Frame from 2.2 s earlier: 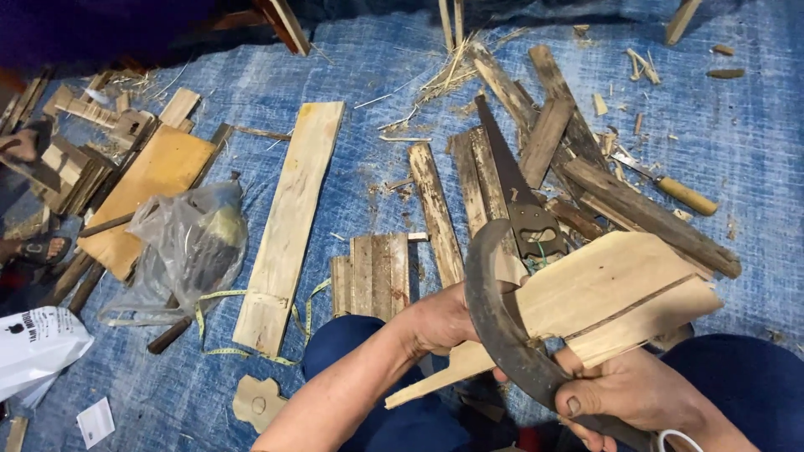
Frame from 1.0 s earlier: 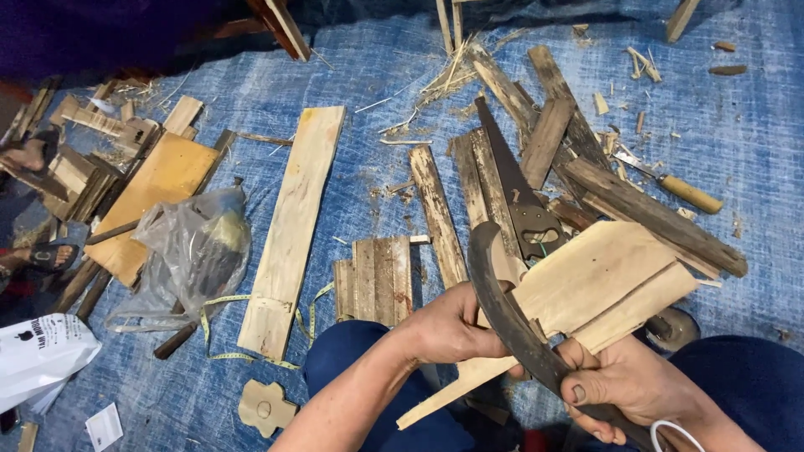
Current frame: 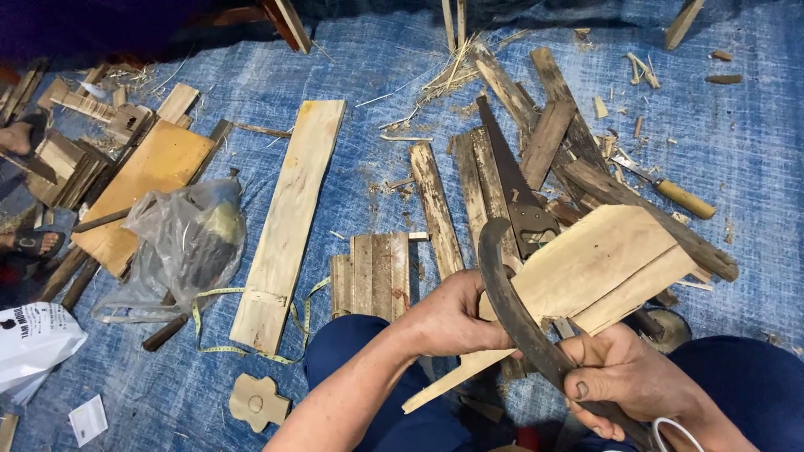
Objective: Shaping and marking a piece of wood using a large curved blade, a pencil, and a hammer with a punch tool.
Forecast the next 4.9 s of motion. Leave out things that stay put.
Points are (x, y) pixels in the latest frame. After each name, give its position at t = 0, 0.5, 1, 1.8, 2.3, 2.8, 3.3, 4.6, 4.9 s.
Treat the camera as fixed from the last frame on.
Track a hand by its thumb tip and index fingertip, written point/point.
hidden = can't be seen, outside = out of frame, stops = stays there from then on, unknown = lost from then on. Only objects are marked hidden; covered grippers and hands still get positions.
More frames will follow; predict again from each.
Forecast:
pale carved half-guitar wood piece: (575, 281) (580, 284) (581, 286) (578, 276) (571, 272) (542, 249) (554, 264) (472, 237) (476, 245)
large curved blade: (533, 345) (528, 347) (530, 350) (538, 341) (533, 333) (526, 341) (550, 321) (553, 298) (546, 297)
left hand: (516, 343)/(523, 328) (513, 350)/(516, 329) (510, 346)/(516, 328) (516, 340)/(524, 315) (517, 334)/(522, 309) (518, 306)/(510, 292) (508, 313)/(522, 286) (502, 258)/(500, 241) (510, 263)/(504, 240)
right hand: (568, 383)/(533, 365) (568, 387)/(561, 390) (567, 384)/(550, 382) (564, 366)/(565, 376) (555, 363)/(535, 340) (549, 371)/(539, 278) (574, 345)/(559, 281) (567, 292)/(536, 244) (560, 294)/(527, 237)

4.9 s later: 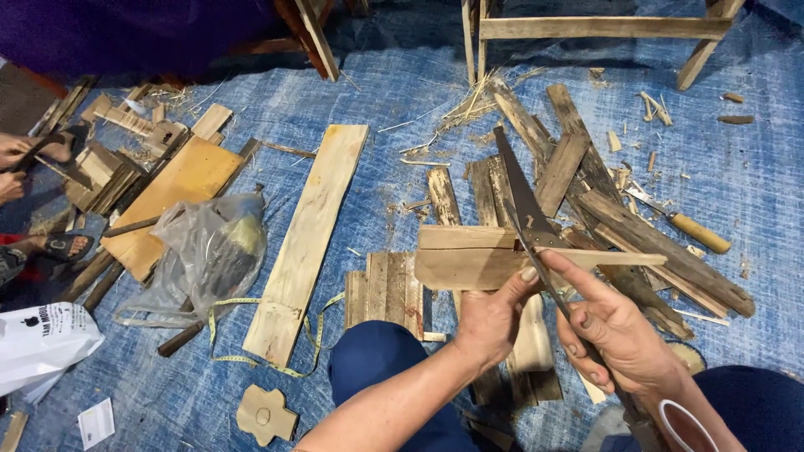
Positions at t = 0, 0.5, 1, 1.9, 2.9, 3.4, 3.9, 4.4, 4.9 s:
pale carved half-guitar wood piece: (496, 260) (507, 274) (515, 282) (522, 290) (553, 282) (547, 265) (528, 261) (500, 254) (499, 300)
large curved blade: (565, 311) (570, 297) (574, 322) (579, 311) hidden hidden (733, 351) stops
left hand: (529, 278)/(524, 256) (539, 291)/(550, 279) (547, 293)/(552, 275) (551, 297)/(551, 263) (553, 294)/(558, 285) (544, 268)/(544, 263) (524, 264)/(526, 260) (486, 253)/(481, 240) (489, 310)/(478, 303)
right hand: (580, 308)/(546, 253) (593, 289)/(543, 251) (575, 295)/(543, 260) (584, 298)/(561, 261) unknown

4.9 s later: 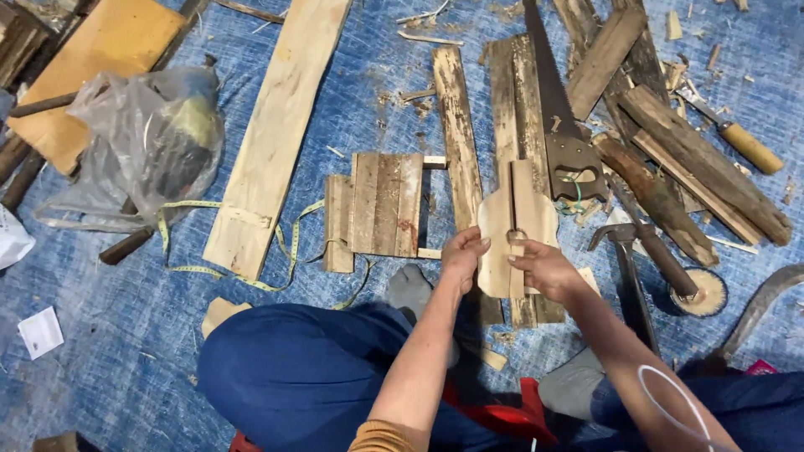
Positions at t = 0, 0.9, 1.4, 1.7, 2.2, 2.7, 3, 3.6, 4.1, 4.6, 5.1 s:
left hand: (489, 240)/(477, 231) (479, 237)/(469, 231) (478, 242)/(469, 234) (488, 250)/(470, 236) (487, 250)/(470, 235) (487, 251)/(471, 237) (486, 252)/(471, 238) (458, 241)/(457, 235) (465, 247)/(462, 245) (474, 251)/(466, 245) (473, 250)/(456, 238)
right hand: (510, 259)/(515, 243) (546, 271)/(557, 251) (545, 272)/(554, 251) (545, 273)/(554, 251) (541, 275)/(552, 249) (540, 276)/(551, 250) (541, 273)/(552, 249) (578, 261)/(586, 249) (553, 263)/(561, 256) stops

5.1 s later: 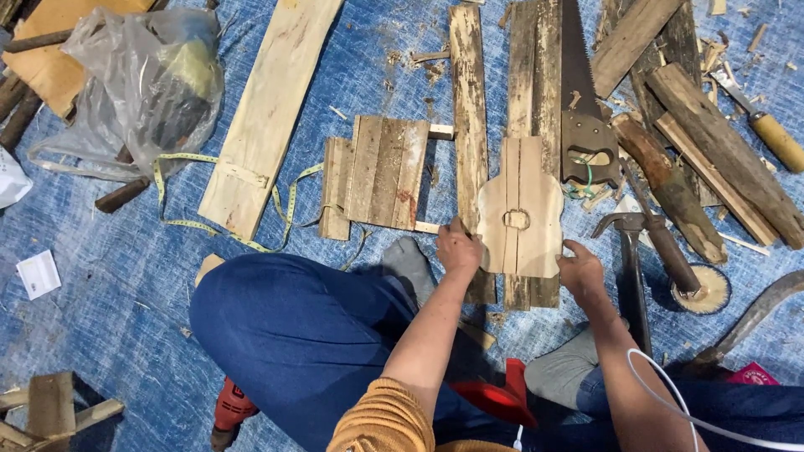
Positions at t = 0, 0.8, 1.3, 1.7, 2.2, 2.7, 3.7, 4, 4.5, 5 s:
chisel with dark wooden handle: (662, 236) (662, 236) (662, 236) (662, 236) (662, 236) (668, 235) (594, 240) (566, 243) (561, 235) (551, 234)
narrow weathered plank: (471, 144) (492, 139) stops
left hand: (476, 234)/(459, 220) (489, 233)/(472, 215) (503, 247)/(478, 229) (505, 250)/(478, 227) (501, 250)/(478, 220) (492, 242)/(469, 223) (509, 251)/(480, 218) stops
right hand: (559, 255)/(563, 245) (547, 263)/(557, 251) (546, 265)/(556, 250) (543, 268)/(556, 252) (566, 252)/(577, 243) (680, 256)/(705, 264) (621, 269)/(624, 251) (590, 279)/(589, 244) (562, 262)/(575, 231) (559, 266)/(560, 232)

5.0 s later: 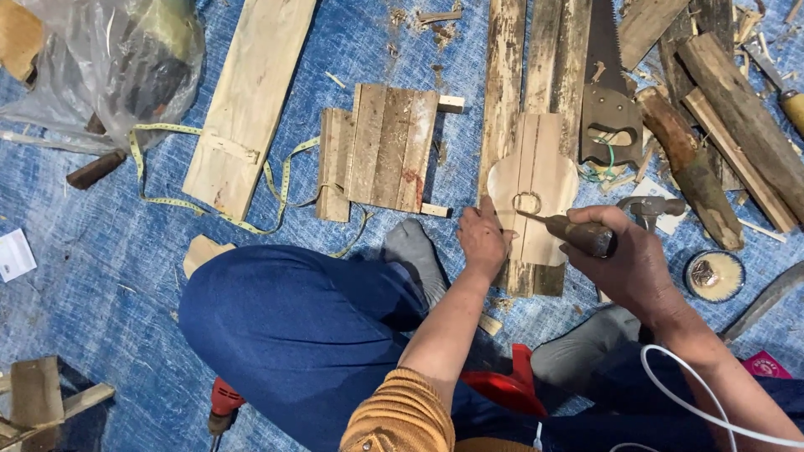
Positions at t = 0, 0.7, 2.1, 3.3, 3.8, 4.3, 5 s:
chisel with dark wooden handle: (570, 230) (569, 227) hidden hidden hidden (650, 148) (650, 148)
blue marking pen: hidden hidden hidden outside hidden hidden (578, 224)
left hand: (512, 232)/(484, 198) (512, 234)/(485, 199) (497, 229)/(475, 189) (496, 217)/(466, 192) (499, 229)/(468, 201) (519, 238)/(482, 201) (522, 238)/(487, 201)
right hand: (570, 258)/(574, 222) (568, 254)/(569, 221) outside (748, 405)/(741, 393) (762, 342)/(752, 329) (786, 262)/(789, 243) (555, 206)/(555, 213)

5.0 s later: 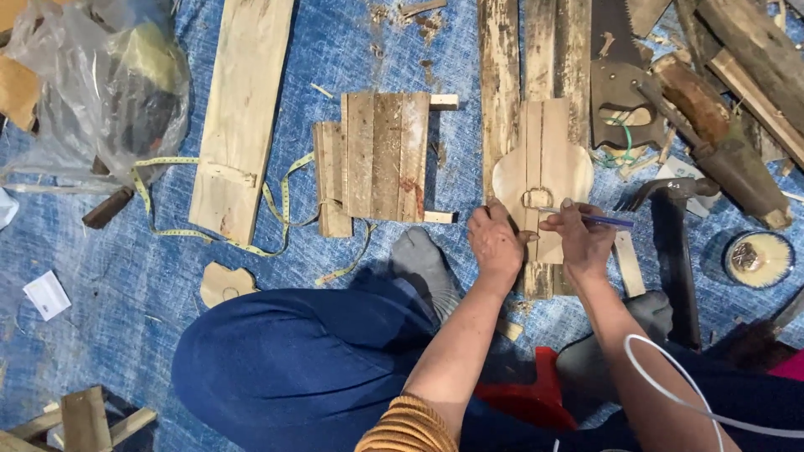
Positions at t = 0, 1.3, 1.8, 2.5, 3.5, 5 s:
blue marking pen: (593, 220) (618, 194) (594, 200) (593, 212) (572, 220) (572, 220)
left hand: (534, 237)/(493, 199) (506, 214)/(490, 190) (508, 218)/(492, 189) (519, 232)/(490, 195) stops
right hand: (566, 201)/(568, 208) (596, 205)/(590, 208) (576, 210)/(578, 207) (578, 196)/(558, 208) (546, 208)/(543, 213) (545, 210)/(542, 219)

